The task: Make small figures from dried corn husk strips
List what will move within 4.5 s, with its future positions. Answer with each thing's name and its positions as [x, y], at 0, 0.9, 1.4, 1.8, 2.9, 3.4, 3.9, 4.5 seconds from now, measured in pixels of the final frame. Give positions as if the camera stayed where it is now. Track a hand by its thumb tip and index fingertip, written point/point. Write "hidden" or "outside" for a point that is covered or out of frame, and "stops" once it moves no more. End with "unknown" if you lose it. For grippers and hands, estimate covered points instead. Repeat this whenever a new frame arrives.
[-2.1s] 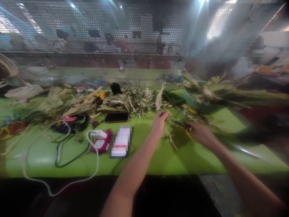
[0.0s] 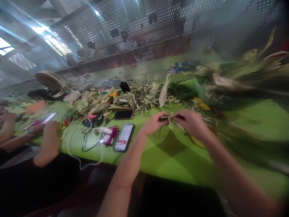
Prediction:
cross-shaped corn husk figure: [171, 119] [173, 119] [172, 118] [174, 118] [172, 117] [173, 117] [170, 116] [161, 113]
left hand: [170, 122]/[171, 117] [175, 120]/[174, 119] [171, 117]/[171, 118] [173, 118]/[172, 118] [170, 117]/[170, 116] [173, 117]/[171, 116] [169, 115]/[168, 115] [159, 108]/[158, 109]
right hand: [175, 118]/[175, 120] [177, 118]/[177, 121] [174, 117]/[176, 115] [176, 115]/[176, 118] [174, 116]/[174, 116] [176, 115]/[175, 117] [176, 115]/[175, 114] [205, 140]/[200, 138]

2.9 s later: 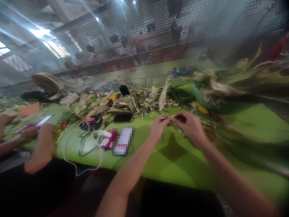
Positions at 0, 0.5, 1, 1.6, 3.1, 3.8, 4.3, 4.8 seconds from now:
yellow-handled scissors: [207, 134] [207, 134] [207, 134] [192, 136] [197, 143] stops
cross-shaped corn husk figure: [172, 120] [174, 120] [171, 119] [160, 116] [170, 126] [170, 123] [168, 124] [166, 126]
left hand: [171, 120]/[170, 119] [173, 120]/[171, 119] [170, 118]/[168, 118] [159, 111]/[159, 112] [172, 121]/[172, 122] [170, 118]/[169, 118] unknown
right hand: [174, 119]/[174, 119] [176, 118]/[176, 119] [177, 117]/[175, 117] [204, 142]/[199, 141] [182, 114]/[186, 116] [184, 116]/[185, 115] [182, 118]/[181, 118] unknown

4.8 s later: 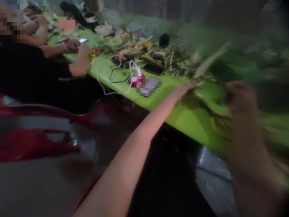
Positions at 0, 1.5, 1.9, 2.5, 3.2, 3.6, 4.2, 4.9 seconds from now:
cross-shaped corn husk figure: [197, 89] [202, 86] [206, 86] [205, 90] [203, 88] [203, 89] [202, 93] [201, 93]
left hand: [196, 86]/[197, 87] [204, 82]/[202, 84] [209, 84]/[203, 86] [206, 87]/[203, 91] [204, 86]/[201, 88] [205, 86]/[201, 89] [204, 94]/[202, 95] [200, 92]/[199, 92]

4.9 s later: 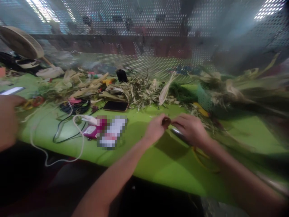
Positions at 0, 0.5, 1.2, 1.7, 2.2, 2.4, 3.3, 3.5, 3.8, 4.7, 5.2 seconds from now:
cross-shaped corn husk figure: [171, 125] [172, 122] [172, 126] [172, 121] [170, 122] [171, 123] [172, 119] [172, 118] [172, 119] [169, 123] [169, 124]
left hand: [170, 123]/[169, 123] [171, 121]/[170, 120] [173, 128]/[173, 127] [172, 121]/[169, 119] [171, 121]/[168, 120] [170, 123]/[171, 122] [165, 117]/[166, 112] [161, 119]/[162, 110] [164, 118]/[168, 113] [169, 120]/[168, 122] [168, 123]/[168, 122]

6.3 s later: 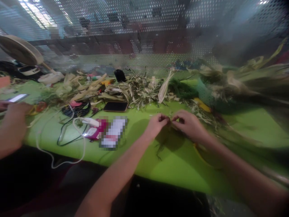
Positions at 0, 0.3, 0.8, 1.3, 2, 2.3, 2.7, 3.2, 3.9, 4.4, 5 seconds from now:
left hand: [170, 120]/[168, 120] [170, 123]/[168, 121] [169, 123]/[170, 120] [168, 121]/[170, 120] [168, 121]/[170, 120] [168, 121]/[169, 120] [168, 119]/[167, 119] [166, 117]/[163, 118] [165, 114]/[162, 117] [170, 118]/[167, 119] [170, 121]/[169, 120]
right hand: [174, 122]/[172, 123] [173, 122]/[172, 122] [174, 124]/[171, 122] [174, 122]/[171, 121] [175, 120]/[174, 119] [173, 120]/[173, 118] [173, 120]/[174, 122] [175, 121]/[178, 122] [174, 118]/[178, 120] [173, 117]/[176, 119] [172, 119]/[173, 116]

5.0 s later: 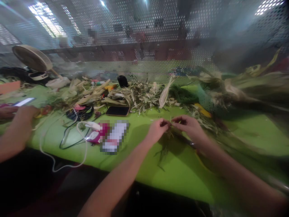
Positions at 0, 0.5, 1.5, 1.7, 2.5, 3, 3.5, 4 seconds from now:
right hand: [173, 124]/[173, 121] [172, 123]/[173, 123] [174, 125]/[173, 126] stops

